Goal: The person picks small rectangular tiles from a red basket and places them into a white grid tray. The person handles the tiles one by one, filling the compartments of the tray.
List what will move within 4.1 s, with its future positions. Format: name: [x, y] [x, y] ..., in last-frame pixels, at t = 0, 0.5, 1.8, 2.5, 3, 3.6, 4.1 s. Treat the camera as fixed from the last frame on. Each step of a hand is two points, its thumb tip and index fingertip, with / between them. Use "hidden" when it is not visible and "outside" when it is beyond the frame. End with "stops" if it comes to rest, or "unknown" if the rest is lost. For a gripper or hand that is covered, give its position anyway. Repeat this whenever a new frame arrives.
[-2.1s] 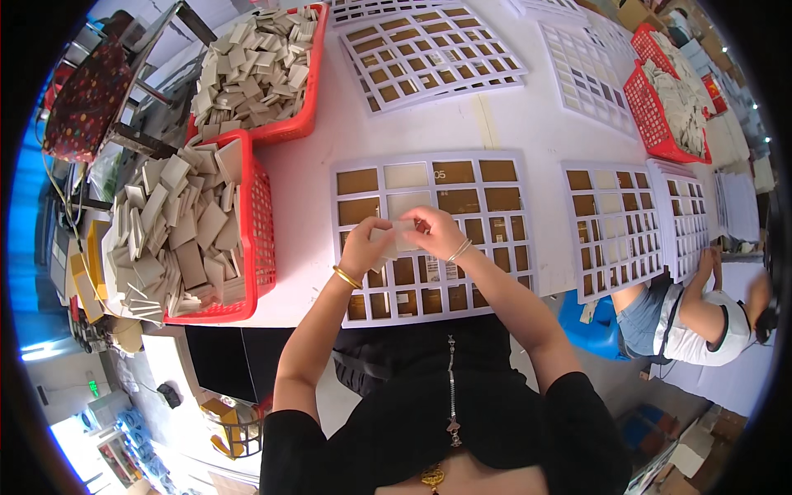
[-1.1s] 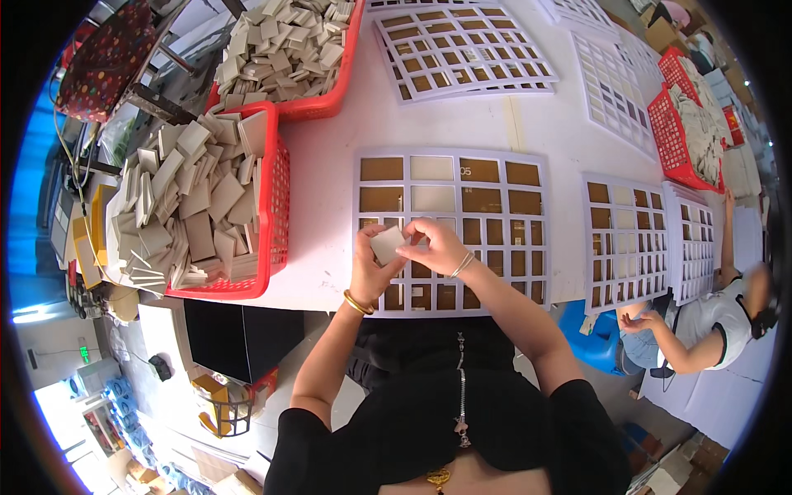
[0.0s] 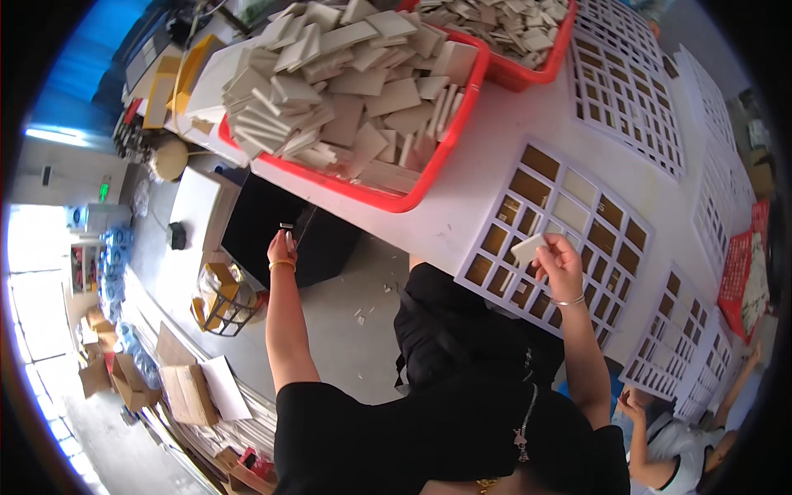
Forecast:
white grid tray: [559, 247] [559, 247] [559, 247] [559, 247] [567, 253] [660, 316] [687, 345]
small white tile: [530, 249] [561, 276] [534, 265] [534, 265] [534, 265] hidden hidden
handful of small white tiles: [287, 235] [394, 264] [489, 261] [514, 261] [549, 276] [584, 292] [546, 199]
left hand: [279, 228]/[283, 228] [390, 266]/[399, 242] [499, 266]/[500, 250] [509, 268]/[519, 256] [464, 238]/[463, 222] [587, 305]/[595, 280] [562, 211]/[566, 210]
right hand: [540, 247]/[538, 239] [565, 276]/[570, 270] [539, 268]/[545, 258] [627, 307]/[635, 301] [604, 314]/[615, 314] [679, 378]/[677, 380] [670, 308]/[682, 308]

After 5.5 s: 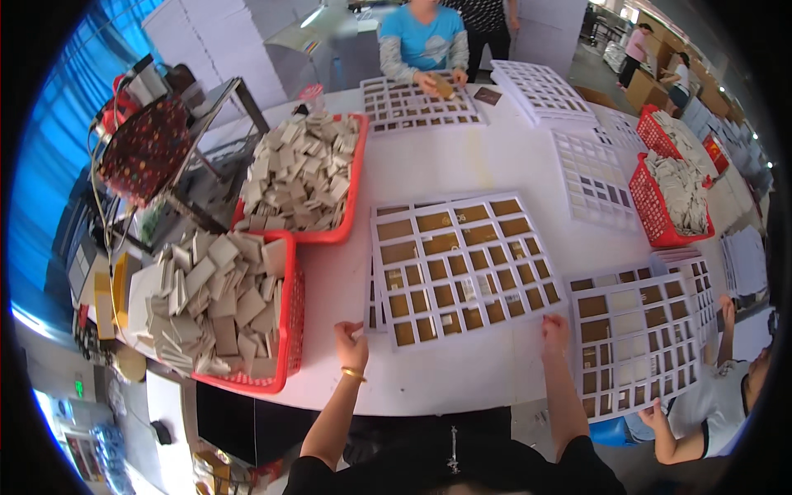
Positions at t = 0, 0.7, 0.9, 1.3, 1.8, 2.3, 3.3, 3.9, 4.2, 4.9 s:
white grid tray: [464, 266] [434, 353] stops
large white rectangular tile: hidden hidden hidden hidden [242, 312] [428, 377] [417, 326] [414, 329] [416, 328] [409, 327]
large white rectangular tile: hidden hidden hidden hidden [244, 305] [436, 375] [500, 341] [433, 294] [417, 300] [412, 298]
left hand: [358, 337]/[350, 324] [346, 409]/[345, 398] [327, 396]/[324, 389] [286, 300]/[273, 300] [250, 324]/[239, 309] [412, 390]/[409, 370] [405, 336]/[408, 316] [419, 355]/[428, 339] [410, 351]/[409, 341] [402, 316]/[408, 314]
right hand: [544, 320]/[548, 318] [547, 417]/[546, 416] [567, 394]/[566, 392] [549, 369]/[549, 363] [505, 369]/[503, 359] [412, 390]/[421, 355] [512, 328]/[516, 316] [450, 294]/[455, 286] [432, 292]/[435, 288] [422, 319]/[419, 312]

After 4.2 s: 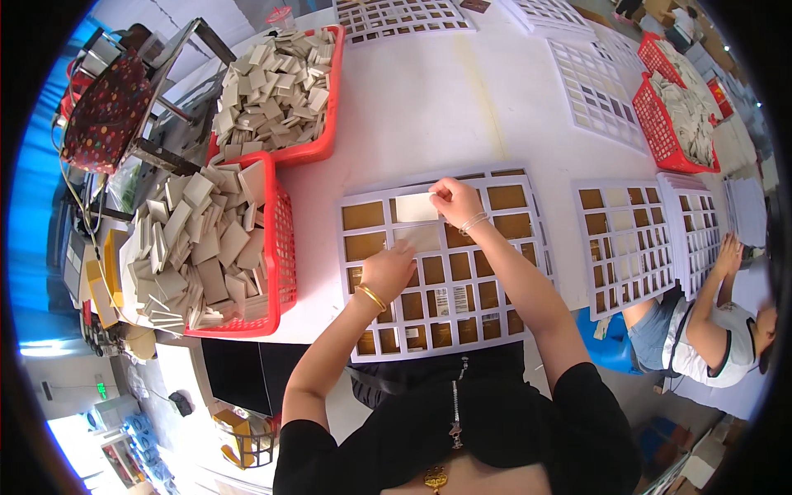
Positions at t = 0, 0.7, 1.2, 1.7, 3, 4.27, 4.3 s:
handful of small white tiles: hidden hidden hidden hidden [285, 101] [359, 287] [358, 287]
left hand: [413, 265]/[410, 254] [401, 226]/[407, 224] [316, 109]/[312, 71] [321, 105]/[323, 87] [280, 95]/[282, 99] [349, 281]/[354, 289] [349, 282]/[353, 289]
right hand: [431, 197]/[434, 193] [422, 228]/[419, 220] [417, 233]/[415, 227] [418, 235]/[416, 229] [418, 234]/[414, 227] [419, 266]/[412, 253] [421, 268]/[415, 256]

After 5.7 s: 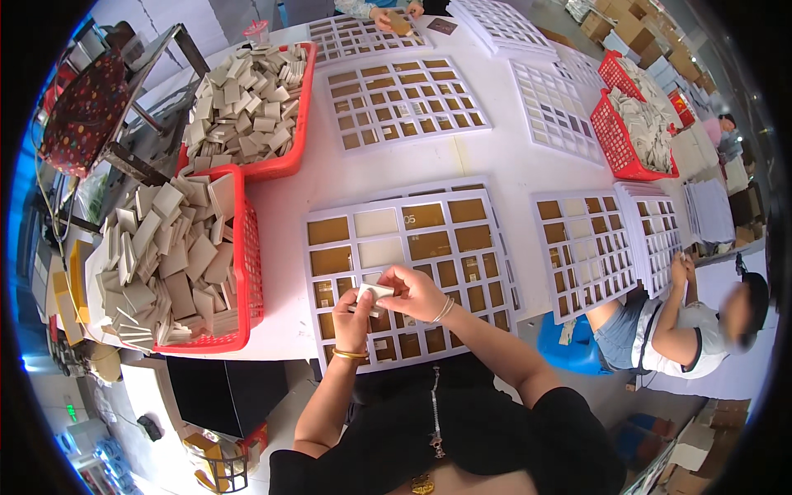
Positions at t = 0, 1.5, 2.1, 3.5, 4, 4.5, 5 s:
white grid tray: [411, 280] [411, 280] [411, 280] [404, 278] [406, 275] [560, 235] [586, 244]
small white tile: [381, 291] [398, 280] [398, 280] [398, 280] [398, 280] hidden hidden
small white tile: hidden [379, 300] [410, 311] [401, 315] [401, 315] hidden hidden
left hand: [365, 290]/[371, 294] [368, 297]/[360, 282] [373, 335]/[374, 326] [322, 324]/[295, 307] [320, 327]/[298, 312] [487, 304]/[476, 257] [259, 255]/[254, 241]
right hand: [381, 298]/[382, 283] [390, 314]/[388, 294] [415, 306]/[416, 300] [489, 280]/[507, 260] [505, 283]/[513, 275] [631, 249]/[644, 245] [564, 242]/[573, 227]

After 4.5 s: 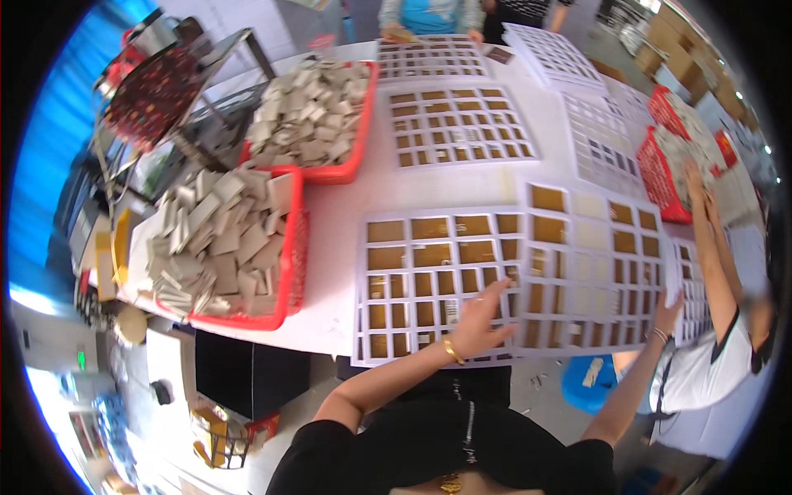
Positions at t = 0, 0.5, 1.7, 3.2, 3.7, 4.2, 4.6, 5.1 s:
white grid tray: [592, 270] [616, 280] stops
large white rectangular tile: hidden hidden [225, 218] [396, 250] [434, 228] stops
large white rectangular tile: hidden hidden [230, 214] [477, 282] [517, 286] [505, 269] [484, 251] [431, 257]
left hand: [512, 327]/[507, 281] [306, 252]/[304, 238] [227, 227]/[222, 220] [397, 273]/[386, 257] [431, 242]/[431, 219] [434, 257]/[445, 241] [408, 244]/[418, 233] [399, 248]/[411, 243]
right hand: [661, 290]/[674, 287] [595, 278]/[606, 263] [453, 290]/[451, 281] [468, 298]/[485, 290] [508, 302]/[522, 291] [500, 288]/[514, 274] [494, 269]/[504, 252] [448, 255]/[448, 245]

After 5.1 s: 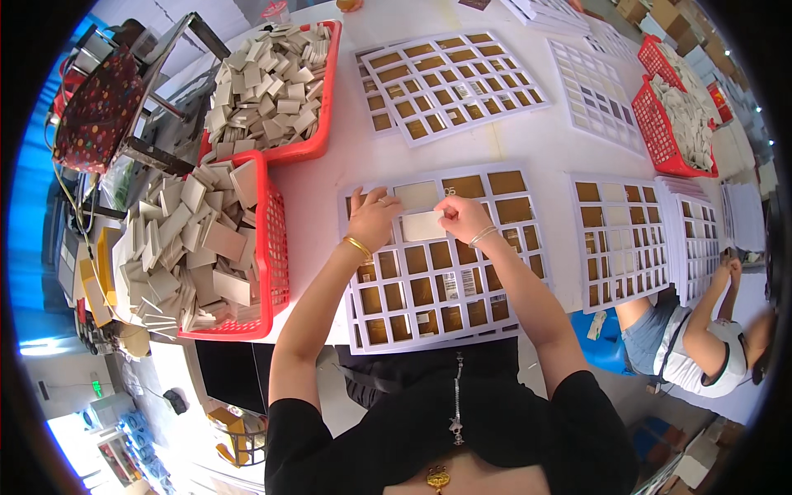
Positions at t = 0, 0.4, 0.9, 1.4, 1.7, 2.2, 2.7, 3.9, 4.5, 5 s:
handful of small white tiles: hidden hidden hidden hidden hidden [285, 104] [414, 259] [380, 284] [398, 280] [395, 283]
small white tile: hidden hidden hidden hidden hidden hidden hidden [381, 283] [411, 267] [444, 251]
left hand: [387, 218]/[399, 211] [394, 232]/[411, 227] [338, 117]/[332, 98] [312, 122]/[315, 111] [307, 119]/[306, 108] [281, 103]/[271, 101] [421, 258]/[415, 232] [371, 280]/[370, 269] [410, 282]/[401, 264] [403, 295]/[392, 263]
right hand: [441, 220]/[440, 210] [435, 220]/[435, 210] [435, 249]/[429, 239] [435, 249]/[431, 241] [433, 250]/[428, 239] [436, 246]/[430, 239] [423, 255]/[427, 238] [424, 252]/[421, 247] [417, 278]/[414, 258] [450, 248]/[450, 240]

